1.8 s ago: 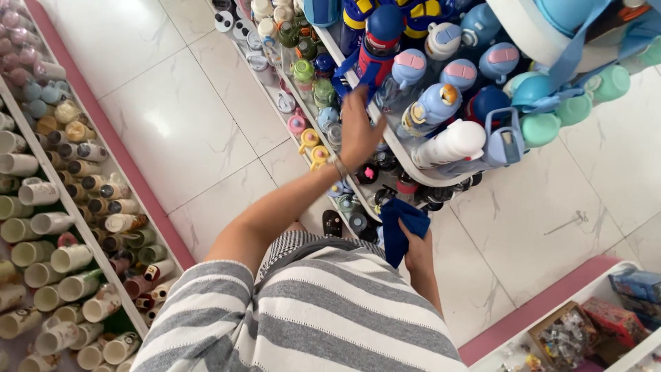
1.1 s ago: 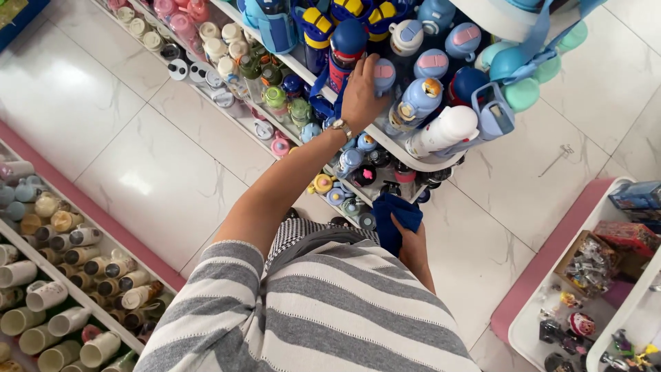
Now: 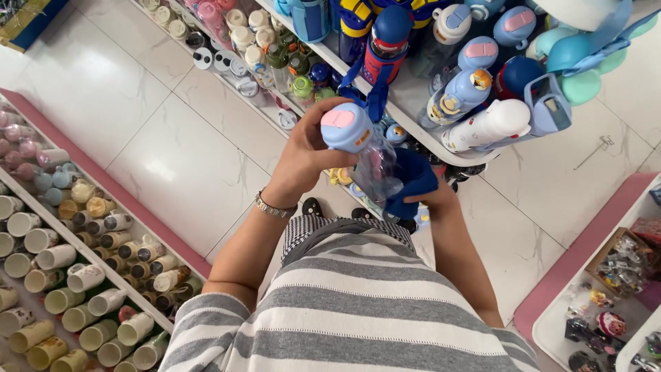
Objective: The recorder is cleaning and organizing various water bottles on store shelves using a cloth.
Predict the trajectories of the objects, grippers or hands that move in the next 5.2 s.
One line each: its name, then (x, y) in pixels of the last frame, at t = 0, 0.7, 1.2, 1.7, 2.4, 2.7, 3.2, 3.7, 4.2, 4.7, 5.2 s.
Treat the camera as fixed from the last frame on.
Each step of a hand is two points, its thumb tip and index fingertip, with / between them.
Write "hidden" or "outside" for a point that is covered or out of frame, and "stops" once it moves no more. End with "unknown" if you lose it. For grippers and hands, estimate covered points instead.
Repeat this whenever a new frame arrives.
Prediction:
dark blue cloth: (412, 181) (402, 189) (411, 208) (408, 213) (405, 210) (410, 207) (410, 171) (401, 170) (420, 178) (436, 201) (440, 217)
clear bottle with blue and pink lid: (359, 147) (402, 103) (426, 75) (426, 61) stops
blue bottle with orange figure on lid: (456, 98) (456, 98) (456, 98) (456, 98) (448, 90) (441, 103) (407, 139) (400, 124) (404, 130) (381, 159) (410, 156)
left hand: (355, 165)/(352, 105) (398, 126)/(387, 76) (419, 95)/(417, 50) (409, 101)/(419, 49) (443, 113)/(439, 65) (435, 128)/(430, 80) (409, 160)/(390, 114) (412, 144)/(381, 107) (410, 151)/(386, 102) (375, 157)/(379, 101) (396, 161)/(397, 105)
right hand: (399, 203)/(388, 151) (416, 174)/(408, 166) (422, 202)/(417, 193) (419, 206)/(413, 197) (412, 205)/(410, 196) (409, 204)/(425, 190) (384, 168)/(422, 129) (394, 164)/(433, 132) (394, 176)/(428, 136) (427, 210)/(419, 182) (434, 190)/(405, 179)

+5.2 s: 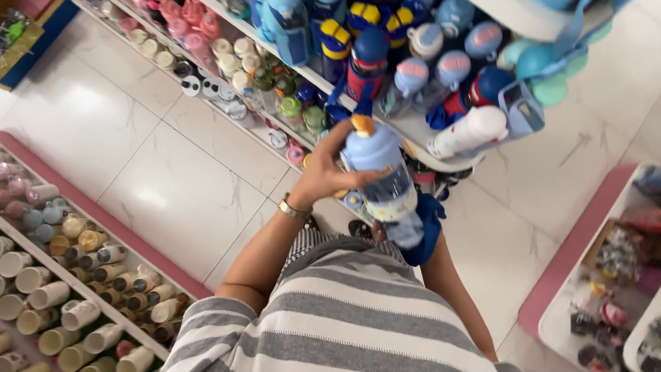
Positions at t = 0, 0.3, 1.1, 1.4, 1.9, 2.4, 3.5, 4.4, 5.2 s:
dark blue cloth: (424, 229) (419, 227) (417, 236) (410, 229) (372, 213) (290, 222) (238, 122) (199, 82) (219, 104)
blue bottle with orange figure on lid: (384, 181) (412, 149) (447, 104) (428, 132) stops
left hand: (374, 182)/(373, 128) (401, 159)/(388, 110) (447, 119)/(434, 79) (454, 136)/(436, 81) (368, 225)/(369, 178) (277, 211)/(272, 200) (202, 125)/(194, 109) (167, 74)/(172, 70) (203, 89)/(217, 96)
right hand: (417, 203)/(389, 193) (437, 211)/(407, 193) (417, 232)/(411, 219) (411, 227)/(405, 212) (369, 206)/(364, 193) (291, 212)/(285, 204) (256, 105)/(231, 107) (226, 75)/(229, 70) (241, 80)/(249, 70)

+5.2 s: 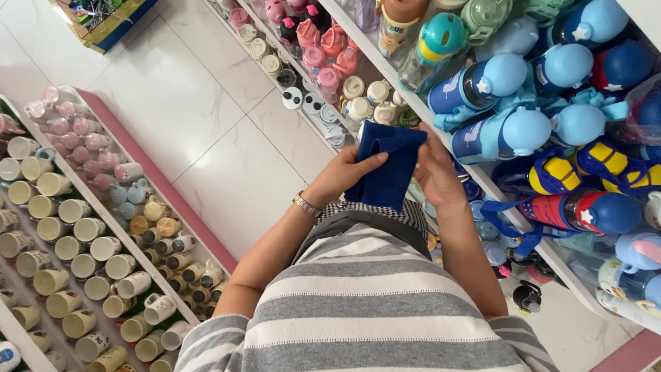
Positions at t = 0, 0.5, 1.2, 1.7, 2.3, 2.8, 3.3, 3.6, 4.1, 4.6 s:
dark blue cloth: (386, 165) (403, 182) (435, 170) (413, 130) (428, 147) (423, 154) (410, 160) (431, 174) (429, 163) (428, 170)
clear bottle with teal and yellow lid: (433, 51) (429, 44) (433, 68) (381, 111) (398, 131) (376, 153) (368, 142) (406, 147) (396, 145) (439, 130)
left hand: (383, 154)/(387, 156) (435, 75)/(418, 14) (443, 87)/(425, 37) (400, 120)/(370, 86) (423, 147)/(381, 107) (393, 161)/(371, 114) (395, 151)/(358, 113) (410, 160)/(371, 114) (398, 160)/(364, 119) (432, 164)/(423, 121)
right hand: (422, 148)/(418, 126) (425, 176)/(413, 165) (455, 172)/(453, 158) (398, 155)/(418, 109) (378, 165)/(414, 108) (406, 193)/(414, 134) (376, 177)/(403, 123) (481, 139)/(427, 110) (470, 145)/(427, 127) (449, 142)/(424, 128)

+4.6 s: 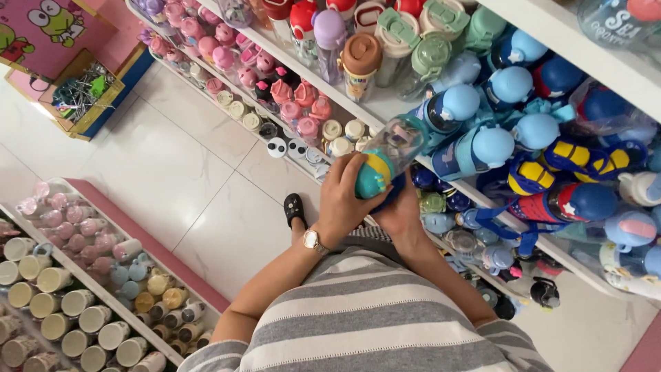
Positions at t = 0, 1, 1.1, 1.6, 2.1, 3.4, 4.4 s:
dark blue cloth: (393, 192) (407, 209) (406, 209) (395, 209) (393, 210) (355, 190) (405, 137)
clear bottle with teal and yellow lid: (388, 157) (393, 88) (392, 88) (384, 99) stops
clear bottle with brown lid: (359, 65) (359, 65) (359, 65) (354, 69) (351, 77) (317, 204) (327, 191)
left hand: (387, 191)/(366, 156) (400, 100)/(386, 60) (401, 103)/(385, 59) (358, 88)/(346, 40) (362, 92)/(338, 55) (343, 219)/(313, 168) (342, 213)/(298, 171)
right hand: (405, 163)/(380, 156) (424, 196)/(406, 187) (423, 196)/(405, 188) (411, 194)/(393, 189) (408, 195)/(393, 189) (338, 230)/(323, 167) (412, 144)/(385, 129)

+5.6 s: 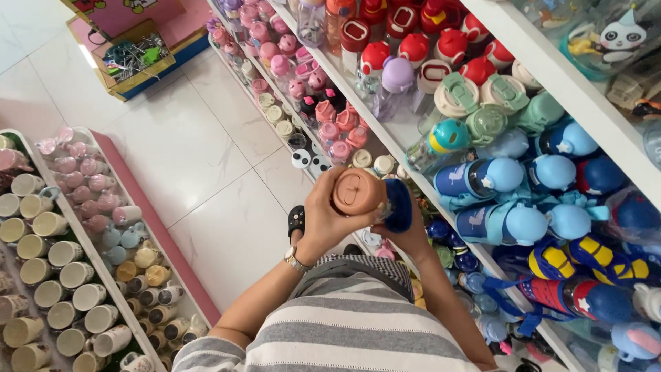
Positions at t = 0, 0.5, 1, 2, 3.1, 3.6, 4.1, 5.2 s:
dark blue cloth: (398, 206) (407, 229) (406, 237) (385, 233) (353, 174) (345, 187) (361, 222) (377, 223)
clear bottle with brown lid: (362, 196) (411, 111) (423, 103) (410, 111) stops
clear bottle with lilac lid: (393, 86) (393, 86) (393, 86) (402, 90) (304, 141) (304, 140) (359, 105) (409, 94)
left hand: (378, 212)/(349, 170) (418, 133)/(401, 91) (429, 126)/(418, 83) (390, 96)/(408, 69) (306, 163)/(313, 118) (308, 158)/(309, 115) (362, 130)/(370, 82) (403, 107)/(432, 62)
right hand: (373, 225)/(393, 188) (397, 230)/(402, 223) (395, 237)/(406, 230) (379, 230)/(388, 225) (332, 202)/(345, 157) (361, 169)/(348, 164) (367, 214)/(375, 211) (381, 216)/(386, 213)

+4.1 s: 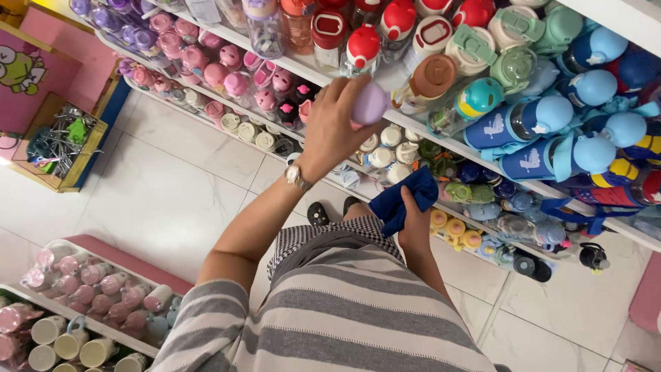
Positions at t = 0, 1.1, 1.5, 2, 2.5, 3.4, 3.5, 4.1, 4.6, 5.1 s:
dark blue cloth: (403, 200) (416, 192) (411, 189) (430, 149) (370, 139) (408, 155) (380, 180) (392, 180) (410, 187) (427, 183)
clear bottle with lilac lid: (369, 105) (397, 56) stops
clear bottle with red and white lid: (360, 53) (360, 53) (373, 51) (358, 98) (338, 153) (354, 151) (356, 152) (359, 154) (350, 62) (353, 39)
left hand: (379, 126)/(367, 75) (381, 66)/(394, 4) (368, 71)/(371, 28) (360, 111)/(332, 69) (363, 163)/(333, 112) (337, 144)/(306, 121) (350, 146)/(319, 121) (375, 162)/(335, 120) (363, 77)/(339, 32) (357, 57)/(345, 12)
right hand: (406, 191)/(409, 182) (418, 184)/(418, 177) (413, 184)/(416, 176) (408, 166)/(413, 151) (360, 176)/(346, 102) (436, 128)/(397, 119) (433, 133)/(392, 126) (408, 147)/(393, 147) (425, 167)/(421, 161) (443, 162)/(436, 158)

